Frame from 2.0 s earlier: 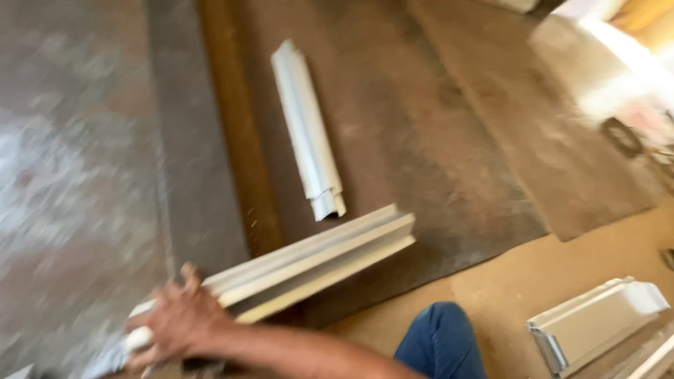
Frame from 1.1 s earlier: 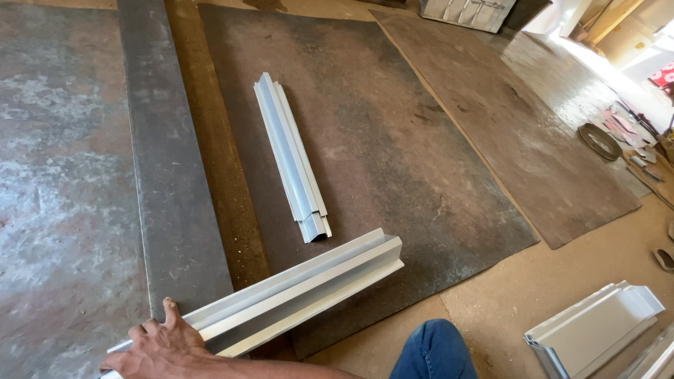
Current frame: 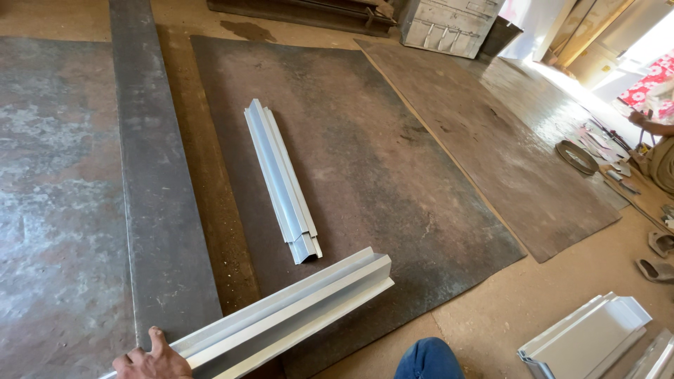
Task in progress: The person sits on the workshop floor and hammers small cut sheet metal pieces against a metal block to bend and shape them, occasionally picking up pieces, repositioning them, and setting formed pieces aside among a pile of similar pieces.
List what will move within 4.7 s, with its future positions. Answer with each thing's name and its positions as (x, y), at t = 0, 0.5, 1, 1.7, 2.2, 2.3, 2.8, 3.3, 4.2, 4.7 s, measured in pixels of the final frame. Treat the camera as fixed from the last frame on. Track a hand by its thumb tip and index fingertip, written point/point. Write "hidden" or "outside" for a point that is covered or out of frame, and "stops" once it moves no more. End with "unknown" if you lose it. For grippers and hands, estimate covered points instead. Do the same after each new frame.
long folded sheet metal channel: (269, 321) (261, 322) (259, 327) (238, 335) (177, 334) (188, 300) (195, 303) (244, 317) (215, 346) (211, 342)
left hand: (163, 351)/(151, 324) (162, 348)/(145, 338) outside outside outside outside outside outside outside outside
right hand: outside outside/(95, 375) outside outside/(109, 378) outside outside/(157, 352) outside/(184, 341) (244, 370)/(262, 327) outside/(226, 372) outside/(224, 370)

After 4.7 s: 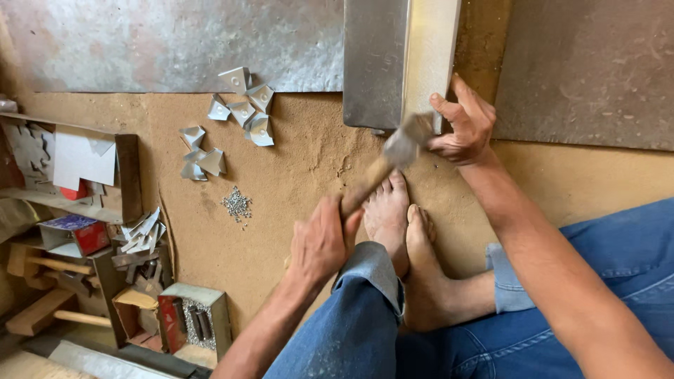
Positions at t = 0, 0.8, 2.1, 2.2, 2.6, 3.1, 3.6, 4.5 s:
long folded sheet metal channel: (430, 53) (431, 32) (423, 25) (420, 13) (420, 19) (392, 42) (407, 29) (407, 29)
wooden-handled hammer: (363, 187) (371, 165) (224, 318) (364, 156) (188, 371) (295, 221) stops
left hand: (359, 215)/(339, 201) (368, 194)/(352, 182) (341, 237)/(350, 203) (368, 178)/(361, 167) (267, 277)/(266, 231) (292, 210)/(289, 206) (241, 186)/(238, 189) (405, 121)/(365, 89)
right hand: (406, 131)/(432, 94) (400, 132)/(420, 66) (405, 126)/(400, 57) (401, 126)/(400, 54) (406, 125)/(402, 55) (400, 119)/(378, 87) (425, 126)/(446, 75) (480, 45)/(504, 5)

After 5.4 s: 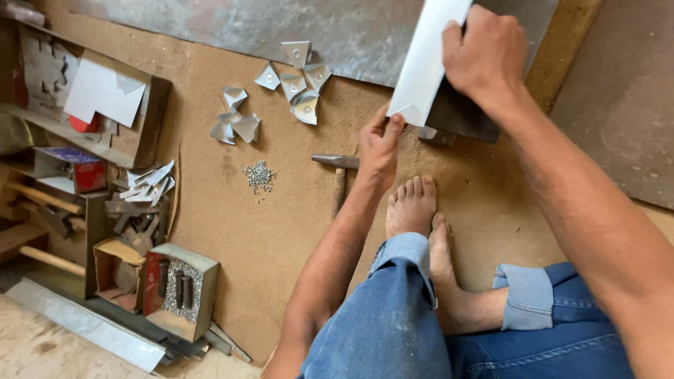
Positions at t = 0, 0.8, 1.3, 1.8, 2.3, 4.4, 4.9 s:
long folded sheet metal channel: (432, 47) (444, 40) (442, 42) (435, 43) (436, 42) hidden hidden
wooden-handled hammer: (339, 193) (339, 193) (359, 192) (386, 163) (121, 205) (347, 222) (347, 222)
left hand: (399, 118)/(400, 101) (390, 150)/(369, 131) (357, 212)/(349, 211) (378, 183)/(361, 178) (349, 187)/(344, 180) (323, 165)/(313, 155) (317, 128)/(316, 113)
right hand: (449, 24)/(462, 37) (420, 132)/(430, 72) (421, 128)/(428, 70) (423, 123)/(426, 69) (424, 128)/(422, 66) unknown

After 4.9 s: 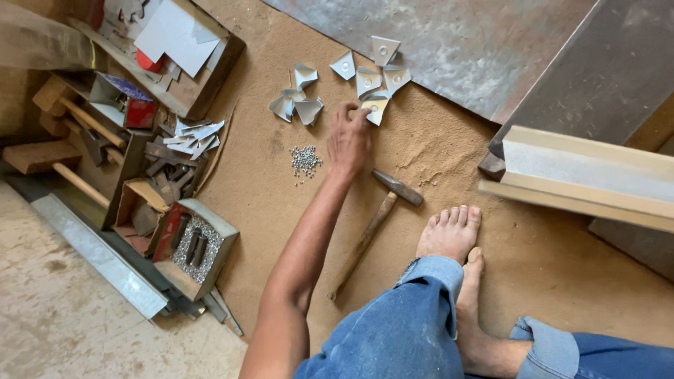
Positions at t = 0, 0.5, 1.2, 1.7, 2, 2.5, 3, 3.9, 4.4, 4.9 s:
long folded sheet metal channel: hidden outside outside outside (647, 157) (661, 152) (655, 150) (634, 69) (611, 82) (669, 148)
wooden-handled hammer: (373, 226) (373, 226) (373, 226) (373, 226) (373, 226) (373, 226) (381, 214) stops
small sheet metal corner cap: (374, 108) (449, 157) (541, 223) (489, 136) (468, 91) (490, 92) (488, 85) hidden hidden hidden
left hand: (365, 127)/(370, 112) (424, 178)/(422, 169) (509, 240)/(534, 206) (470, 161)/(478, 122) (460, 112)/(471, 71) (464, 115)/(472, 90) (392, 200)/(385, 197) (312, 163)/(300, 156) (304, 163)/(298, 162) (301, 168)/(302, 162)

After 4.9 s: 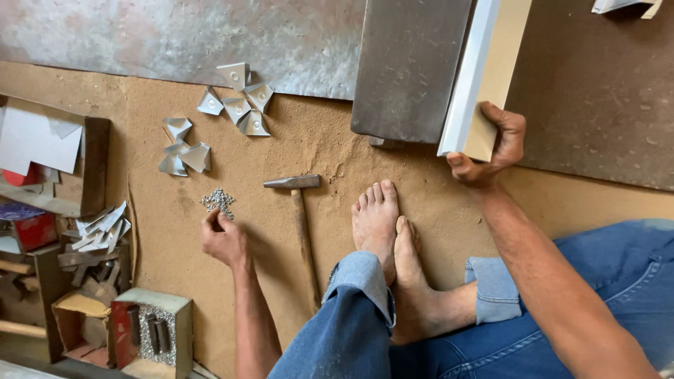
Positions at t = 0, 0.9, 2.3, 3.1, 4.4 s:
long folded sheet metal channel: (487, 68) (444, 77) (438, 45) (444, 42) (415, 50)
wooden-handled hammer: (302, 230) (296, 219) (369, 179) (348, 202) (308, 208)
left hand: (222, 212)/(221, 207) (312, 218)/(287, 213) (365, 214)/(357, 194) (351, 208)/(336, 189) (373, 126)/(371, 118)
right hand: (451, 157)/(488, 114) (397, 146)/(431, 108) (403, 137)/(414, 81) (416, 134)/(420, 98) (450, 82)/(448, 47)

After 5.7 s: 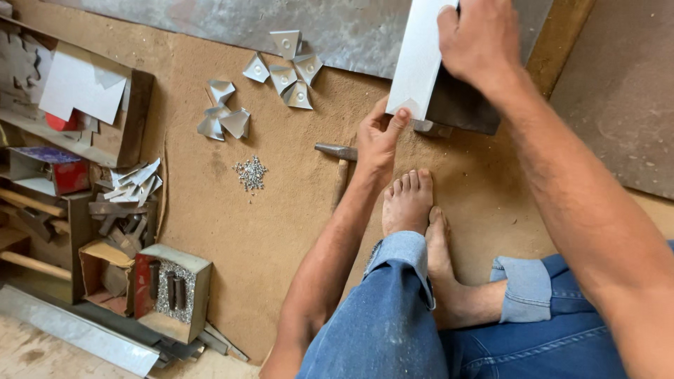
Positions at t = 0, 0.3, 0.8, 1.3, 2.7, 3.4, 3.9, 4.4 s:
long folded sheet metal channel: (423, 47) (431, 47) (433, 36) (429, 38) (429, 27) (471, 45) hidden hidden
wooden-handled hammer: (340, 187) (340, 187) (340, 184) (368, 178) (369, 157) (383, 162) (439, 137) (311, 220)
left hand: (405, 112)/(401, 93) (417, 116)/(413, 97) (374, 161)/(339, 141) (363, 197)/(349, 188) (361, 173)/(346, 171) (390, 179)/(376, 170) (441, 152)/(418, 140) (320, 221)/(315, 231)
right hand: (453, 11)/(453, 11) (425, 138)/(433, 63) (421, 128)/(427, 67) (422, 122)/(421, 64) (421, 124)/(418, 58) (465, 4)/(476, 15) unknown

